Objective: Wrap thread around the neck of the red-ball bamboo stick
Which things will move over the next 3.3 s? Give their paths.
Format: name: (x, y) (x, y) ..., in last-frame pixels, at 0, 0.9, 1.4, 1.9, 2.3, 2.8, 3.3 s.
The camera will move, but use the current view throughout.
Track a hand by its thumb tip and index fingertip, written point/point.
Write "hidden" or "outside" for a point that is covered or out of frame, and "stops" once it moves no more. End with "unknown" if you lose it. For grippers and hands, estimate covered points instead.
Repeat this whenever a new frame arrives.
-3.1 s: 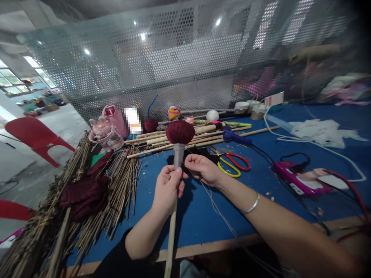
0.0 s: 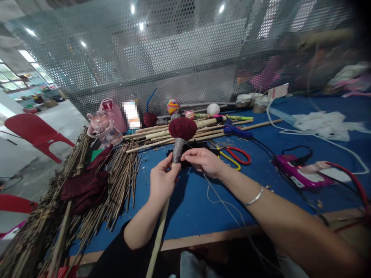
bamboo stick with dark red ball head: (170, 188) (173, 192) (174, 186) (179, 191) (163, 198) (155, 195) (157, 192)
thin grey thread: (208, 188) (209, 189) (208, 189) (208, 189) (208, 191) (204, 204) (198, 221)
left hand: (181, 163)/(174, 153) (185, 165)/(179, 162) (179, 160)/(181, 163) (183, 161)/(191, 170) (169, 154)/(174, 162) (156, 150)/(162, 157) (160, 151)/(166, 158)
right hand: (185, 157)/(182, 160) (180, 158)/(183, 160) (184, 156)/(187, 160) (185, 160)/(186, 162) (182, 175)/(183, 171) unknown

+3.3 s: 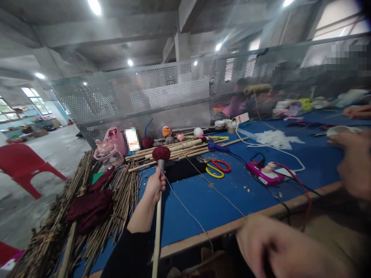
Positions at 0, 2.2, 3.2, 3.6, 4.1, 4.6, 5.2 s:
bamboo stick with dark red ball head: (159, 202) (164, 201) (173, 192) (178, 192) (174, 191) (178, 191) (175, 191)
thin grey thread: (196, 220) (194, 218) (198, 200) (201, 202) (201, 199) stops
left hand: (160, 165)/(165, 172) (170, 166)/(174, 174) (162, 164)/(175, 171) (170, 168)/(184, 178) (180, 172)/(173, 176) (183, 172)/(183, 179) (179, 171)/(174, 169)

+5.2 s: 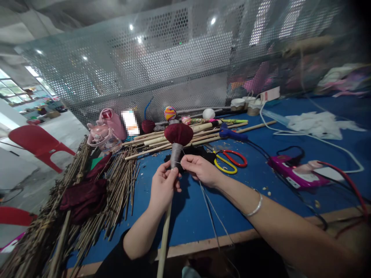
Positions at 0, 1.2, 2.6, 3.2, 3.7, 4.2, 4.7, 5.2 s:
bamboo stick with dark red ball head: (171, 192) (172, 194) (168, 191) (177, 193) (173, 195) (173, 194) (174, 201) (177, 196)
left hand: (178, 167)/(173, 163) (183, 173)/(178, 172) (176, 166)/(172, 165) (180, 169)/(188, 173) (183, 170)/(177, 172) (178, 168)/(178, 174) (179, 174)/(175, 183) (183, 174)/(178, 179)
right hand: (180, 162)/(186, 169) (181, 162)/(182, 163) (186, 160)/(188, 166) (184, 164)/(179, 164) (181, 162)/(182, 164) (183, 161)/(184, 161) (176, 167)/(181, 168) (179, 169)/(183, 168)

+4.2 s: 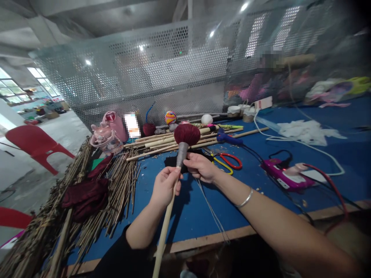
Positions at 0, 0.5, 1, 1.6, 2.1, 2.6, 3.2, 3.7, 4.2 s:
bamboo stick with dark red ball head: (173, 192) (174, 198) (177, 194) (178, 190) (176, 181) (177, 182) (173, 188) (175, 184) (174, 185)
thin grey thread: (205, 198) (207, 204) (205, 199) (205, 199) (201, 189) (200, 193) stops
left hand: (179, 167)/(178, 174) (179, 173)/(176, 182) (183, 174)/(179, 179) (181, 170)/(184, 176) (183, 169)/(179, 166) (181, 167)/(181, 172) (184, 175)/(177, 171) (179, 170)/(179, 172) (182, 173)/(177, 173)
right hand: (184, 161)/(184, 161) (177, 166)/(181, 168) (180, 168)/(183, 169) (184, 165)/(181, 166) (181, 166)/(182, 169) (184, 165)/(181, 166) (176, 171)/(177, 169) stops

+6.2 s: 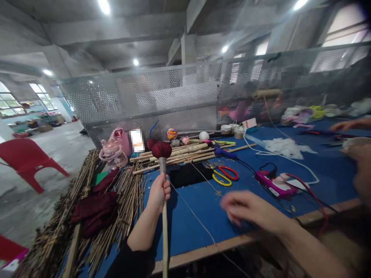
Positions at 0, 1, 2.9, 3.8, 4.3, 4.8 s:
bamboo stick with dark red ball head: (165, 201) (163, 199) (171, 191) (183, 197) (182, 195) (179, 196)
thin grey thread: (198, 220) (200, 171) (199, 197) (204, 205) stops
left hand: (165, 172)/(167, 177) (164, 171)/(166, 178) (180, 171)/(176, 173) (191, 180)/(185, 183) (182, 175)/(188, 182) (187, 182)/(183, 184)
right hand: (214, 192)/(213, 194) (168, 113)/(170, 115) (180, 170)/(183, 173) (182, 173)/(185, 175) stops

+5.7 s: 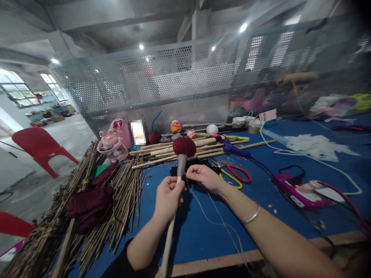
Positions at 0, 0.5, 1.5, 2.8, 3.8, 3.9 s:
bamboo stick with dark red ball head: (176, 199) (179, 200) (176, 201) (173, 202) (182, 196) (184, 196)
left hand: (185, 180)/(181, 182) (186, 180)/(186, 181) (184, 177)/(183, 180) (179, 175)/(178, 178) (184, 177)/(191, 187) (184, 177)/(189, 186)

